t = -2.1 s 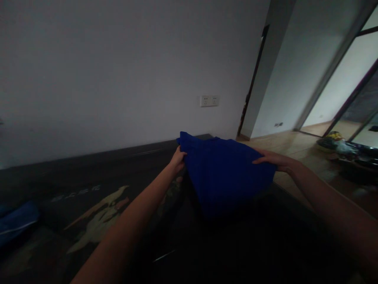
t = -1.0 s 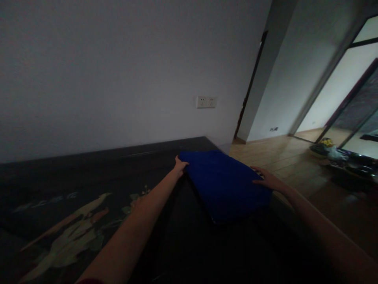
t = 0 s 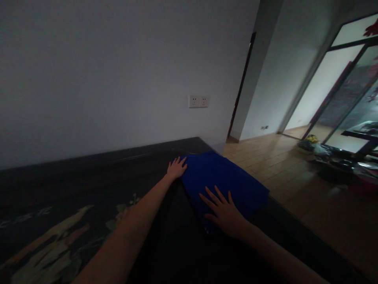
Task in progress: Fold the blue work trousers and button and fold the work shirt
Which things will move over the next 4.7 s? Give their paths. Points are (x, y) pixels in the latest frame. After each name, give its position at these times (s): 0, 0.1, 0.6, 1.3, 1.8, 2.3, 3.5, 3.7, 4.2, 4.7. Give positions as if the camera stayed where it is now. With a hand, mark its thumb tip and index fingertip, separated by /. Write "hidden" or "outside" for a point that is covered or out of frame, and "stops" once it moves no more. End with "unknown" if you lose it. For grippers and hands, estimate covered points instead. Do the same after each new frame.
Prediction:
left hand: (188, 165)/(187, 159) (187, 164)/(187, 157) (231, 221)/(232, 203) (215, 212)/(221, 207) (109, 273)/(126, 265) outside unknown
right hand: (202, 217)/(198, 196) (203, 217)/(199, 196) (206, 160)/(207, 156) (204, 160)/(205, 155) (157, 264)/(150, 244) outside outside outside outside outside

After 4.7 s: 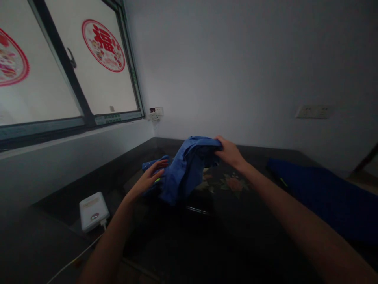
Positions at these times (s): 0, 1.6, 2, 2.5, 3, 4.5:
blue work shirt with neon stripes: (182, 168) (239, 201) (220, 196) (214, 195) (211, 205) (226, 220)
left hand: (164, 170)/(167, 162) (214, 209)/(222, 201) (235, 200)/(237, 193) (220, 187)/(218, 178) (234, 214)/(232, 202) (201, 167)/(201, 163)
right hand: (214, 151)/(212, 145) (354, 221)/(346, 209) (261, 218)/(255, 205) (258, 261)/(245, 269) (273, 248)/(270, 263) (336, 189)/(332, 184)

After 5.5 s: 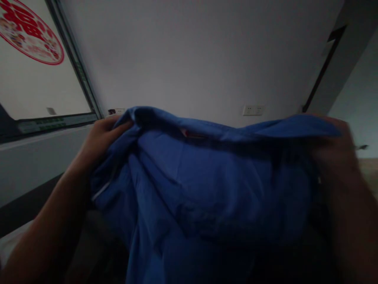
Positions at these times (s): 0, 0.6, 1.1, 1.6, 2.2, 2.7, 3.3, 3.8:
blue work shirt with neon stripes: (198, 197) (193, 208) (187, 207) (187, 201) (185, 191) (197, 178) (195, 196) (193, 197)
left hand: (134, 124)/(136, 128) (173, 174)/(173, 168) (169, 180)/(172, 174) (168, 174)/(172, 168) (194, 229)/(198, 228) (157, 178)/(155, 178) (173, 218)/(174, 214) (156, 238)/(162, 224)
right hand: (273, 123)/(273, 122) (220, 175)/(217, 170) (216, 187)/(215, 180) (230, 179)/(226, 176) (248, 199)/(243, 195) unknown

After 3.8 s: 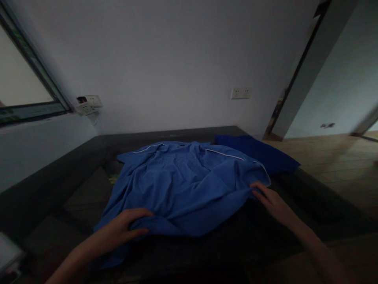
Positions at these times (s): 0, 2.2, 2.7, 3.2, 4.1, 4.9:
blue work shirt with neon stripes: (183, 185) (179, 200) (184, 203) (184, 207) hidden (189, 205)
right hand: (251, 191)/(248, 191) (201, 179)/(197, 172) (187, 179)/(185, 178) (172, 194)/(166, 186) (166, 197)/(159, 186) (172, 175)/(168, 175)

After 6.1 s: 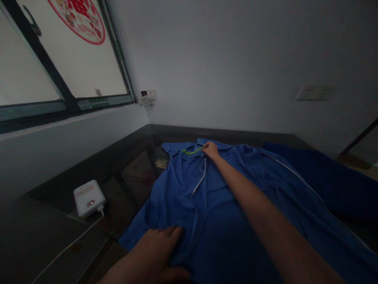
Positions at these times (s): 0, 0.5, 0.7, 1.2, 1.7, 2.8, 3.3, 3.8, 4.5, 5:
blue work shirt with neon stripes: (230, 209) (232, 210) (231, 212) (230, 208) (236, 208) (230, 209) (231, 211) (226, 211) (223, 211) (217, 202)
left hand: (182, 274)/(185, 235) outside/(207, 254) outside/(213, 232) (204, 268)/(210, 254) (151, 217)/(148, 204) (119, 225)/(124, 210) (116, 255)/(138, 234) (101, 249)/(111, 240) (184, 228)/(193, 207) (170, 165)/(171, 162)
right hand: (202, 149)/(203, 147) (217, 152)/(219, 152) (215, 156)/(216, 153) (218, 161)/(211, 157) (218, 161)/(212, 156) (216, 162)/(212, 159) (244, 244)/(215, 242) (235, 248)/(213, 242) (214, 176)/(207, 175) (210, 160)/(208, 154)

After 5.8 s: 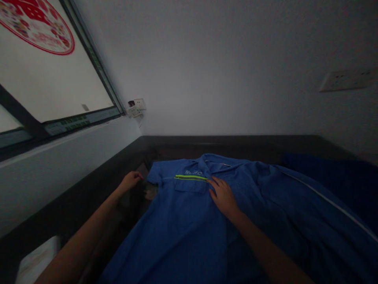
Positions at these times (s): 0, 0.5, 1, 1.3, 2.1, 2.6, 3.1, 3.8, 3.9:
blue work shirt with neon stripes: (224, 219) (226, 232) (227, 232) (228, 238) (227, 273) outside outside outside outside
left hand: (141, 177)/(144, 178) (162, 172)/(160, 169) (158, 168)/(155, 163) (160, 172)/(163, 164) (154, 201)/(158, 190) (112, 263)/(110, 258) outside/(102, 273) outside outside
right hand: (211, 189)/(207, 180) (208, 188)/(206, 179) (206, 181)/(205, 173) (205, 182)/(204, 174) outside outside unknown

